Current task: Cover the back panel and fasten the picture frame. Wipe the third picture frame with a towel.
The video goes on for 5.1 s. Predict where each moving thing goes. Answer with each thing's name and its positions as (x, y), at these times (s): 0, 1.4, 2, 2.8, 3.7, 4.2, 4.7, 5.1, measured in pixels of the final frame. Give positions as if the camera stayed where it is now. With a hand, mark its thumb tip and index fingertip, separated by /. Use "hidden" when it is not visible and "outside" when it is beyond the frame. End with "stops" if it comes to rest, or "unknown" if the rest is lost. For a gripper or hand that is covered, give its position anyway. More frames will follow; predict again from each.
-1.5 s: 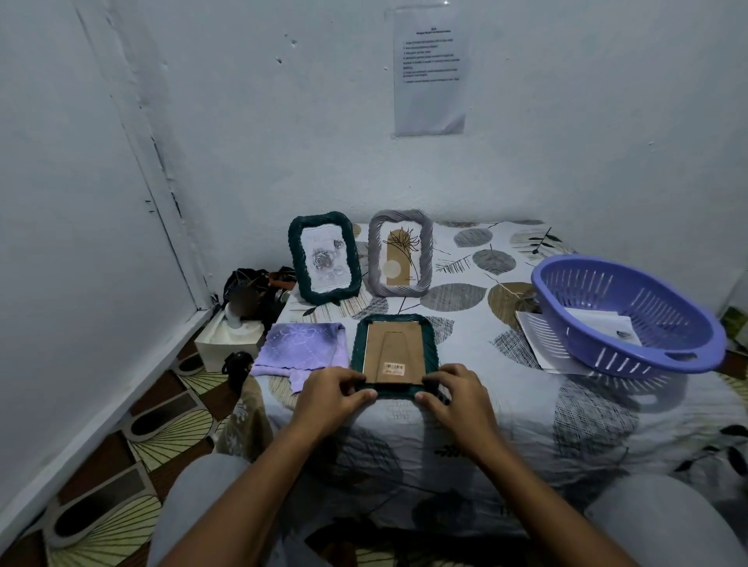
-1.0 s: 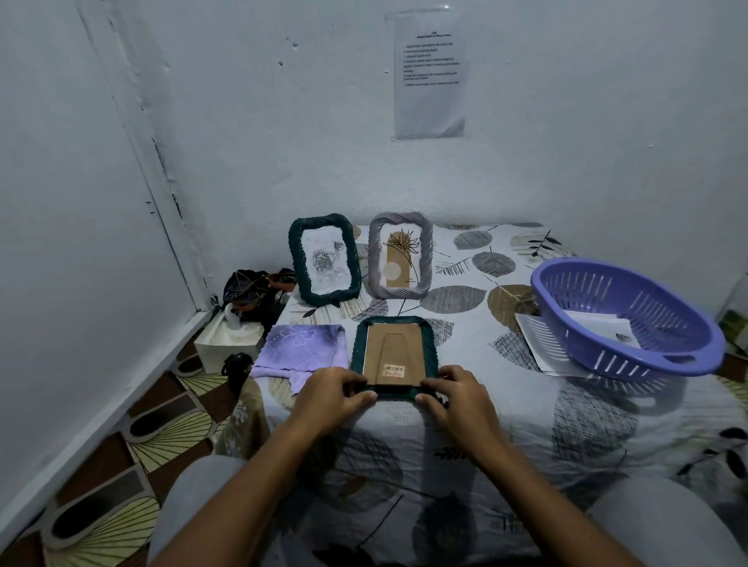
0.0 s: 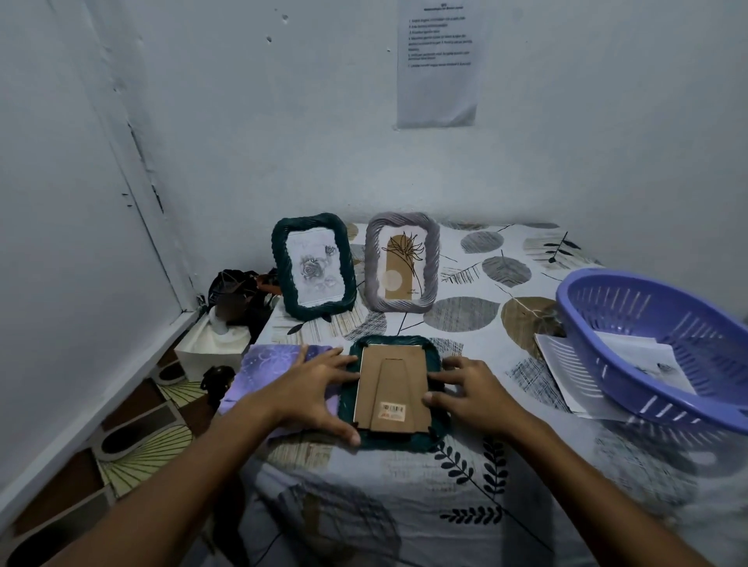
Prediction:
green picture frame with cat picture: (393, 392) (408, 381) (420, 343) (420, 359) (420, 378) stops
purple towel: (267, 374) (267, 374) (267, 374) (267, 374) (267, 374) (267, 374) (267, 374) (271, 397)
left hand: (360, 439)/(364, 368) (407, 356)/(398, 343) (393, 296)/(410, 305) (373, 330)/(383, 336) (414, 423)/(379, 354) (407, 418)/(379, 356) (274, 444)/(248, 356) (270, 449)/(245, 361)
right hand: (422, 392)/(426, 369) (450, 362)/(445, 352) (418, 291)/(421, 284) (464, 363)/(459, 341) (454, 374)/(454, 362) (437, 347)/(431, 343) (296, 350)/(309, 339) (279, 370)/(315, 358)

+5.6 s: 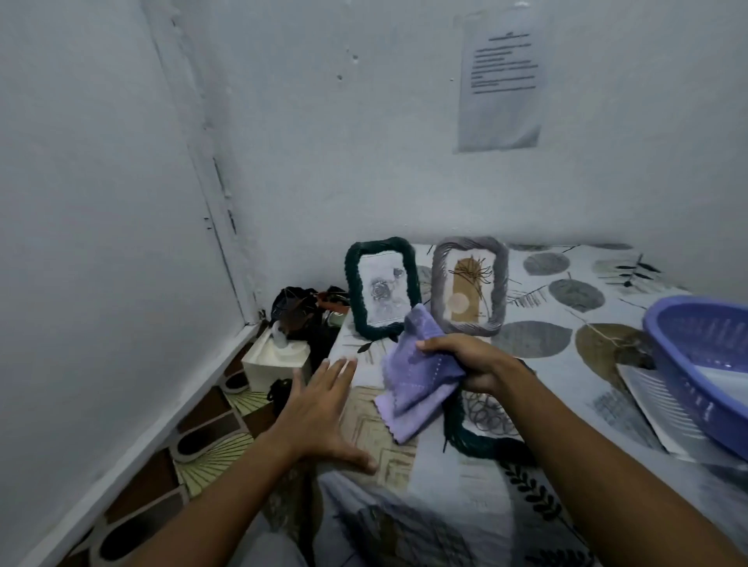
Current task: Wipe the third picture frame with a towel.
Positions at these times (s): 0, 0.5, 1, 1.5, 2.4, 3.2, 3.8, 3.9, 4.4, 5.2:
purple towel: (418, 374) (633, 288) (528, 341) (497, 354) (516, 360) (523, 368) (512, 362) (517, 368) (519, 375) (520, 400)
left hand: (377, 461)/(352, 355) (498, 465)/(462, 364) (493, 457)/(462, 371) (490, 456)/(455, 368) (491, 453)/(455, 372) (481, 458)/(451, 372) (477, 457)/(451, 373) (477, 458)/(451, 372) (477, 459)/(448, 375) (477, 456)/(445, 377)
right hand: (412, 352)/(408, 355) (576, 317)/(595, 319) (498, 353)/(517, 358) (474, 370)/(476, 371) (501, 366)/(505, 370) (472, 382)/(466, 373) (471, 370)/(466, 368) (471, 381)/(466, 382) (471, 385)/(463, 379) (475, 417)/(465, 413)

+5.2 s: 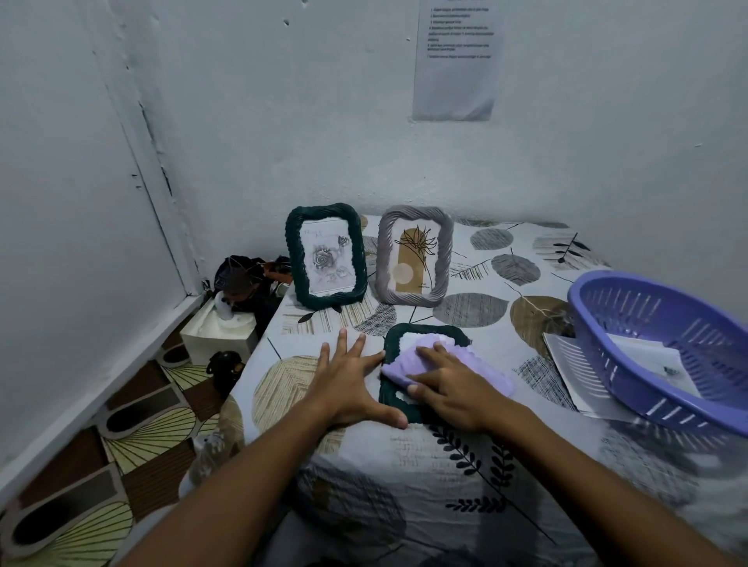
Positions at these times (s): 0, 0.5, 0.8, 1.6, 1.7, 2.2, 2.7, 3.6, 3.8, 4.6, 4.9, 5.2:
purple towel: (442, 365) (442, 375) (451, 375) (483, 345) (484, 351) (485, 375) (480, 344) (473, 341) (467, 338) (456, 353) (457, 346) (450, 365)
right hand: (407, 384)/(399, 380) (418, 397)/(410, 396) (446, 398)/(442, 406) (446, 342)/(448, 349) (446, 353)/(443, 356) (447, 381)/(440, 374) (437, 343)/(435, 345) (443, 347)/(442, 334) (425, 342)/(423, 334) (441, 370)/(435, 362) (425, 362)/(420, 349) (441, 387)/(430, 376)

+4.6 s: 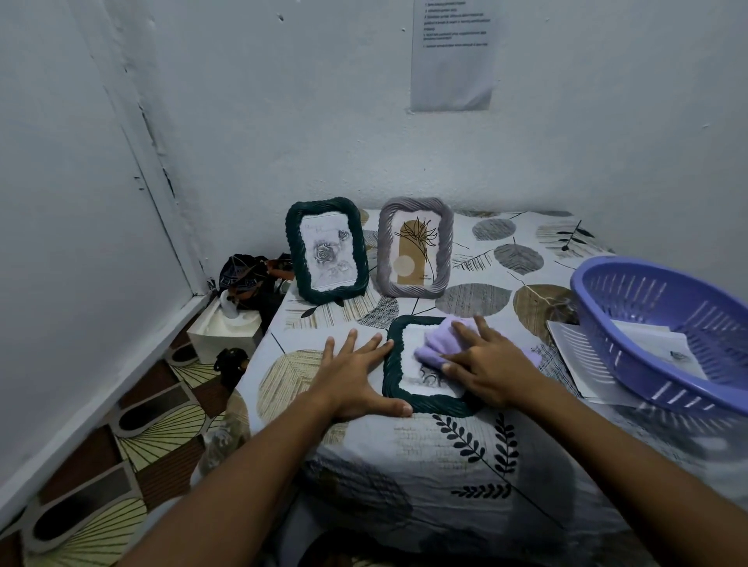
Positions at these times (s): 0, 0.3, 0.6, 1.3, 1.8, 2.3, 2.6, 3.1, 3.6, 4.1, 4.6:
purple towel: (458, 343) (459, 336) (453, 354) (455, 363) (449, 359) (467, 337) (469, 326) (455, 325) (445, 342) (441, 362) (471, 366)
right hand: (444, 360)/(438, 352) (427, 352)/(423, 340) (444, 376)/(433, 366) (448, 387)/(448, 387) (419, 379)/(415, 369) (445, 345)/(440, 340) (428, 329)/(429, 328) (407, 327)/(408, 324) (408, 357)/(408, 356) (415, 390)/(408, 388) (464, 391)/(462, 401)

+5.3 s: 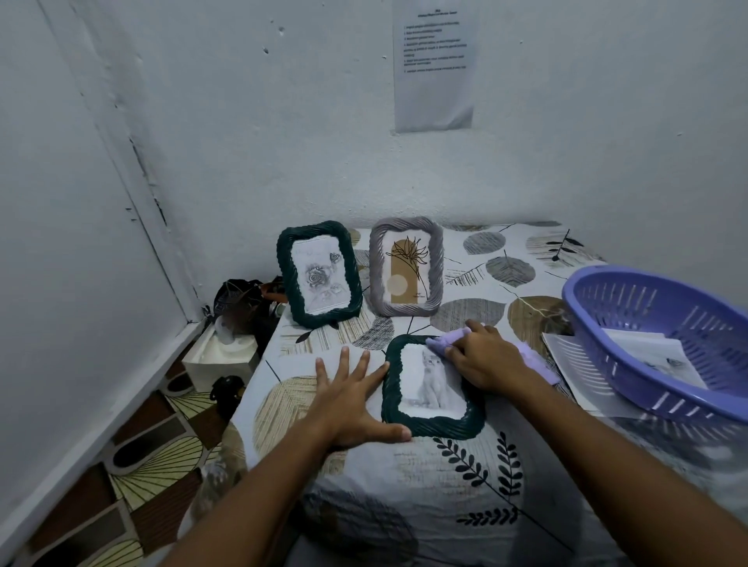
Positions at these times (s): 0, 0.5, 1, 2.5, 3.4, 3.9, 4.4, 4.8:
purple towel: (485, 348) (473, 347) (447, 348) (471, 357) (455, 373) (543, 440) (423, 396) (277, 400)
left hand: (409, 433)/(387, 357) (410, 431)/(392, 356) (409, 432)/(390, 357) (412, 433)/(390, 356) (410, 435)/(389, 359) (414, 436)/(390, 355) (359, 340)/(388, 356) (309, 367)/(313, 362)
right hand: (443, 344)/(452, 355) (427, 345)/(439, 351) (404, 355)/(409, 354) (424, 375)/(417, 362) (411, 392)/(400, 372) (457, 376)/(480, 397) (437, 312)/(396, 318) (356, 336)/(340, 346)

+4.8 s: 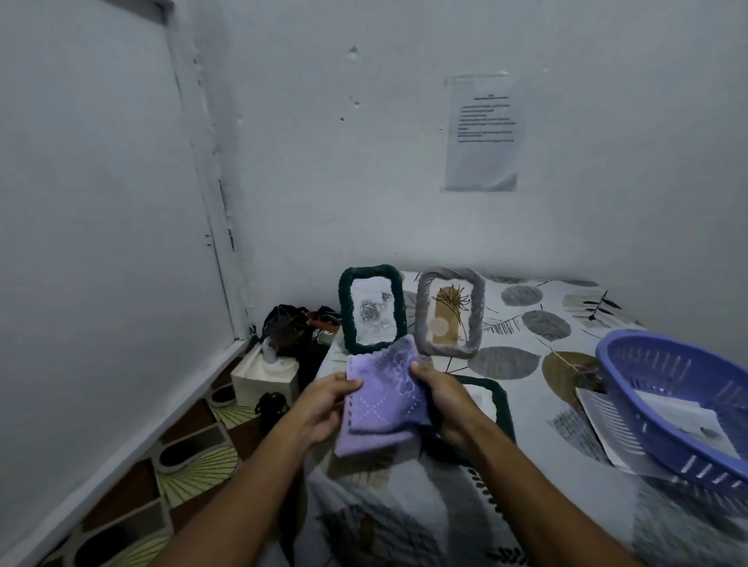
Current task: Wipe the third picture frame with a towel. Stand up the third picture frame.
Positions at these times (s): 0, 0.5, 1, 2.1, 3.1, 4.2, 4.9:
green picture frame with cat picture: (477, 409) (477, 409) (477, 409) (495, 381) (524, 388) (554, 314) (551, 307)
purple towel: (382, 397) (355, 414) stops
left hand: (365, 389)/(364, 386) (344, 395)/(336, 391) (406, 383)/(393, 372) (433, 373)/(429, 360) (456, 362)/(479, 368) (561, 379)/(482, 333) (557, 368)/(489, 334)
right hand: (407, 367)/(392, 374) (388, 404)/(399, 402) (478, 385)/(484, 390) (517, 376)/(522, 366) (549, 349)/(527, 356) (567, 286)/(560, 298) (562, 283)/(555, 296)

